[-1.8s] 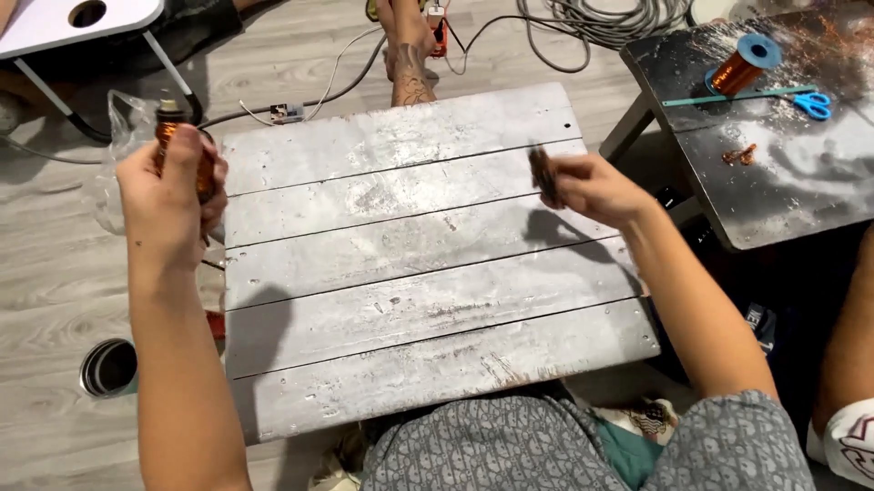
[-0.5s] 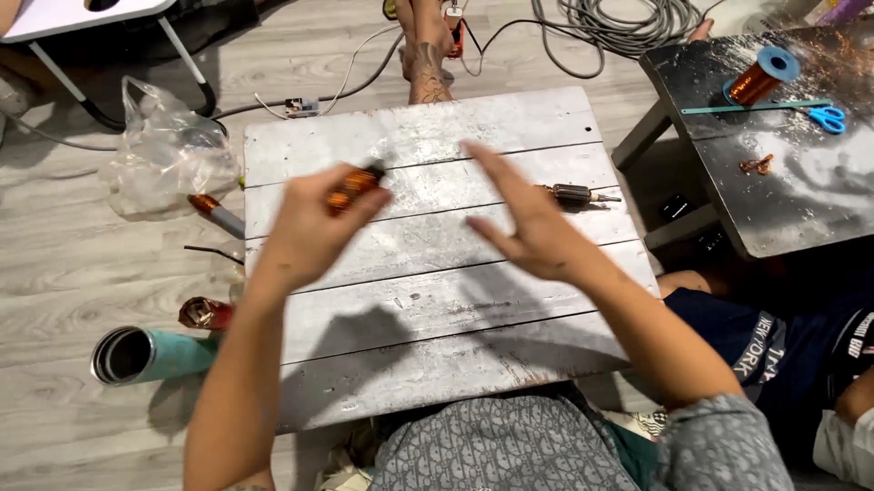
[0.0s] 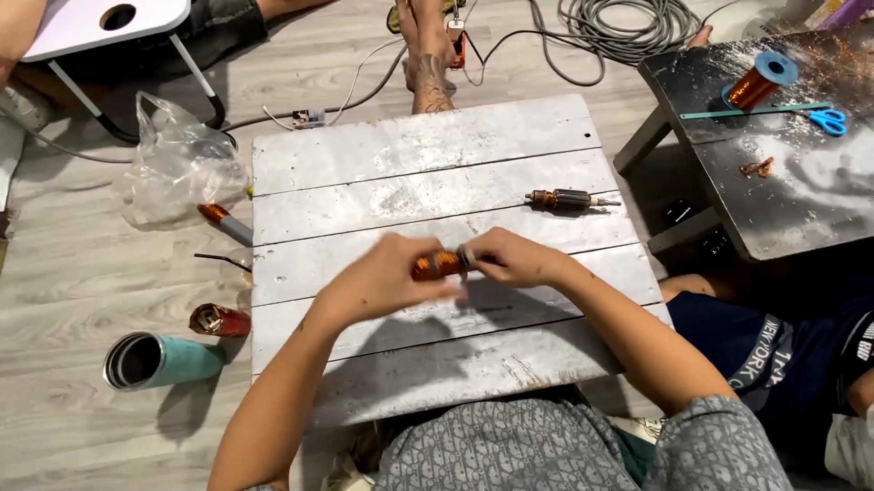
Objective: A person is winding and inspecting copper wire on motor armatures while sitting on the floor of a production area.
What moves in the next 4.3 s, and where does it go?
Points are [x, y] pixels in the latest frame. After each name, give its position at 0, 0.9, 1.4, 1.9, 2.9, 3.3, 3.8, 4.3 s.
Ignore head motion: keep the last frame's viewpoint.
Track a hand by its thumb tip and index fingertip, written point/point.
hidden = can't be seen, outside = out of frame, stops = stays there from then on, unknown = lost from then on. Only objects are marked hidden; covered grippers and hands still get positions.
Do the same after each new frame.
copper-wound motor armature: [426, 267] [401, 251] [414, 253] [426, 278] [410, 246] [410, 249] [421, 281] [414, 262]
left hand: [457, 284]/[436, 275] [421, 270]/[412, 259] [439, 266]/[427, 262] [432, 296]/[428, 283] [434, 256]/[426, 246] [427, 266]/[415, 253] [429, 300]/[432, 287] [438, 277]/[435, 261]
right hand: [469, 263]/[481, 272] [451, 274]/[446, 278] [449, 244]/[451, 243] [454, 234]/[458, 236] [451, 240]/[446, 243] [441, 260]/[440, 262] [447, 239]/[447, 240] [452, 245]/[454, 253]

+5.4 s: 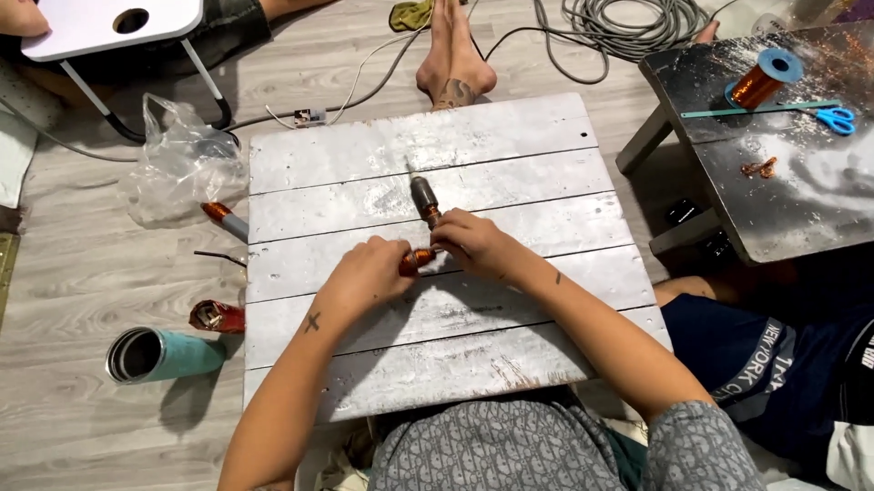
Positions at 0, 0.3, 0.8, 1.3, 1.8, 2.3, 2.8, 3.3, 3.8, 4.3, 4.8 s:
copper-wound motor armature: [404, 263] [391, 227] [380, 231] [304, 207] [298, 180] [368, 210] [409, 244] [409, 240] [412, 248] [424, 218] [416, 215]
dark steel motor armature: [423, 195] [423, 195] [412, 196] [403, 197] [517, 225] [521, 196] [539, 198] [539, 198] [539, 198] [539, 198] [516, 200]
left hand: [407, 285]/[401, 268] [430, 227]/[400, 243] [417, 230]/[406, 236] [339, 187]/[343, 220] [276, 146]/[307, 170] [408, 203]/[394, 222] [445, 245]/[425, 246] [425, 258]/[409, 240] [425, 267]/[412, 247] [458, 215]/[432, 233] [447, 207]/[425, 228]
right hand: [436, 239]/[434, 237] [430, 236]/[428, 235] [375, 246]/[341, 221] [404, 218]/[388, 190] [504, 251]/[493, 236] [511, 217]/[508, 167] [449, 252]/[447, 274] [447, 254]/[448, 265] [448, 242]/[450, 244] [455, 239]/[448, 229] [508, 216]/[504, 190]

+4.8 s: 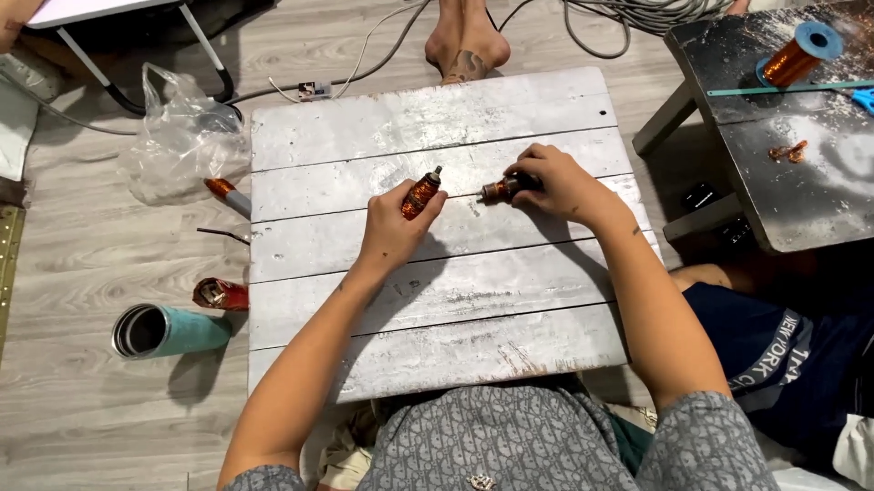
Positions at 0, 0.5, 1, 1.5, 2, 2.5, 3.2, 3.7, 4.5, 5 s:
copper-wound motor armature: [417, 200] [405, 200] [316, 169] [304, 164] [272, 157] [272, 157] [244, 155] [392, 208] [404, 215] [412, 257]
dark steel motor armature: [523, 185] [503, 176] [524, 162] [500, 178] [536, 210] [558, 125] [545, 140] [545, 148] stops
left hand: [449, 192]/[426, 214] [438, 187]/[416, 210] [317, 137]/[336, 166] [300, 134]/[322, 160] [270, 123]/[294, 154] [265, 126]/[291, 152] [263, 122]/[277, 154] [424, 206]/[399, 213] [437, 236]/[413, 220] [433, 282]/[426, 270]
right hand: [513, 201]/[510, 173] [505, 185]/[502, 151] [514, 173]/[509, 152] [504, 190]/[496, 164] [539, 232]/[515, 207] [574, 105]/[540, 109] [543, 154]/[540, 130] [436, 212]/[433, 195] [442, 231]/[430, 238] [464, 228]/[452, 225]

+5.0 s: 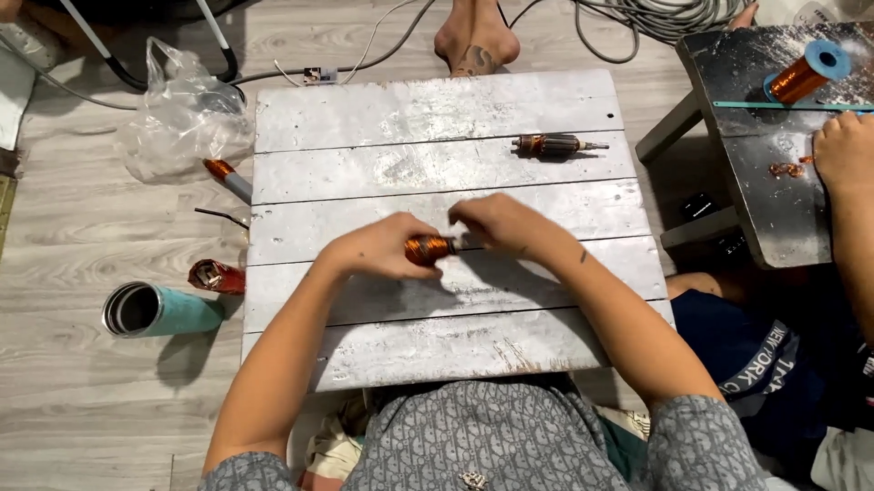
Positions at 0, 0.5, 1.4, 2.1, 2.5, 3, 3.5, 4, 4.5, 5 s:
copper-wound motor armature: [417, 250] [408, 229] [409, 209] [421, 235] [419, 214] [436, 260] [400, 194] [421, 242] [360, 234] [340, 235]
left hand: [436, 276]/[430, 264] [430, 250]/[430, 240] [416, 225]/[411, 214] [422, 254]/[424, 240] [422, 233]/[415, 219] [434, 276]/[440, 270] [405, 209]/[400, 202] [429, 264]/[429, 248] [369, 258]/[365, 250] [361, 255]/[359, 244]
right hand: [470, 223]/[458, 219] [450, 230]/[455, 240] [454, 227]/[443, 230] [456, 216]/[457, 219] [440, 228]/[441, 226] [468, 198]/[469, 201] [452, 221]/[447, 227] [451, 208]/[453, 214] [395, 246]/[406, 250] [399, 244]/[392, 244]

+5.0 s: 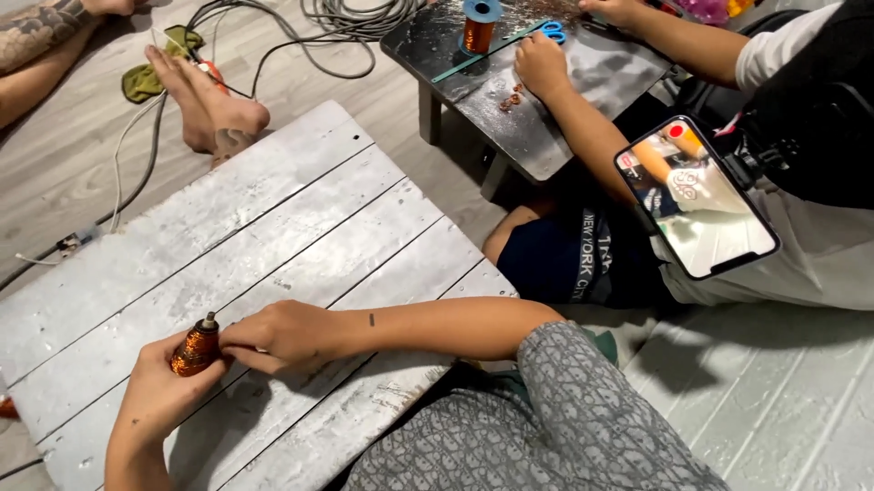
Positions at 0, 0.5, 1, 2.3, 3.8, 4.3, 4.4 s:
copper-wound motor armature: [193, 355] [307, 292] [290, 277] [218, 351] [214, 318] [240, 353] [262, 361]
left hand: [224, 365]/[222, 353] [313, 315]/[322, 300] [294, 295]/[291, 282] [219, 377]/[216, 353] [245, 330]/[226, 323] [273, 376]/[267, 349] [278, 385]/[277, 363]
right hand: [239, 352]/[232, 354] [333, 251]/[332, 250] [305, 279]/[313, 282] [212, 327]/[234, 322] [259, 325]/[253, 322] [280, 320]/[267, 320] [283, 319]/[277, 326]

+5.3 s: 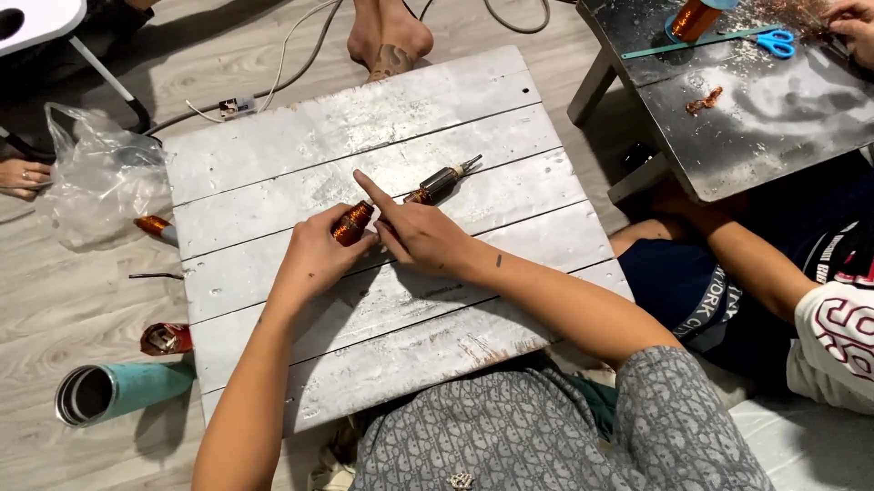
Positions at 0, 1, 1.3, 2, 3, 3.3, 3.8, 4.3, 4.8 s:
copper-wound motor armature: [347, 228] [348, 225] [307, 213] [262, 207] [215, 197] [215, 198] [297, 213] [338, 241] [357, 237]
dark steel motor armature: [440, 184] [430, 186] [425, 176] [434, 170] [460, 179] [474, 133] [484, 173] [464, 188] [464, 188]
left hand: [375, 239]/[358, 218] [347, 192]/[363, 211] [285, 178]/[313, 189] [225, 178]/[259, 183] [172, 174]/[207, 176] [175, 171]/[206, 173] [332, 199]/[322, 191] [370, 240]/[359, 229] [371, 253]/[360, 229]
right hand: [380, 223]/[360, 168] [433, 197]/[422, 172] [422, 185]/[413, 163] [418, 172]/[416, 151] [460, 195]/[450, 175] [466, 137]/[472, 124] [425, 182]/[412, 148] [387, 234]/[383, 247] [393, 247]/[394, 254]

